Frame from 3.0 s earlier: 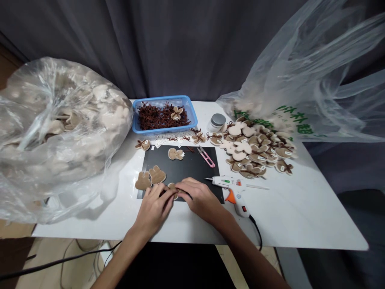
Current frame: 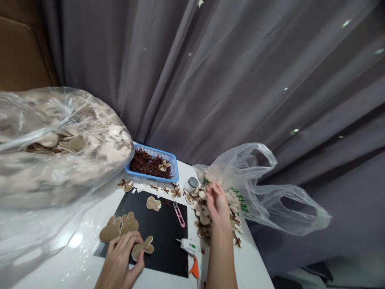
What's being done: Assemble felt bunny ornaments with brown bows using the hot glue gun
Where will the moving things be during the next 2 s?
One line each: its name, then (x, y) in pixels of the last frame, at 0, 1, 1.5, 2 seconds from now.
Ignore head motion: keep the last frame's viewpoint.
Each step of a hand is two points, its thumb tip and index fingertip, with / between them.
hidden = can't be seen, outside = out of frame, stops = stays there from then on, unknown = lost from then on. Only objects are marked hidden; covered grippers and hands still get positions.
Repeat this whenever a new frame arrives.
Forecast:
brown felt bunny ornament: (142, 249) (171, 235) (183, 233) (184, 230)
left hand: (140, 250)/(140, 248) (171, 233)/(171, 236) (180, 231)/(180, 233) (182, 225)/(183, 232)
right hand: (211, 181)/(212, 186) (179, 243)/(177, 260) (175, 249)/(179, 273) (192, 219)/(197, 231)

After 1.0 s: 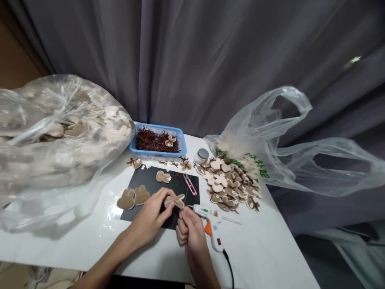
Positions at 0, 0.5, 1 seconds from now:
brown felt bunny ornament: (174, 201) (187, 199) (189, 196)
left hand: (174, 200)/(175, 202) (184, 197)/(185, 199) (186, 192)/(188, 198)
right hand: (182, 207)/(184, 220) (179, 212)/(185, 231) (194, 186)/(200, 196)

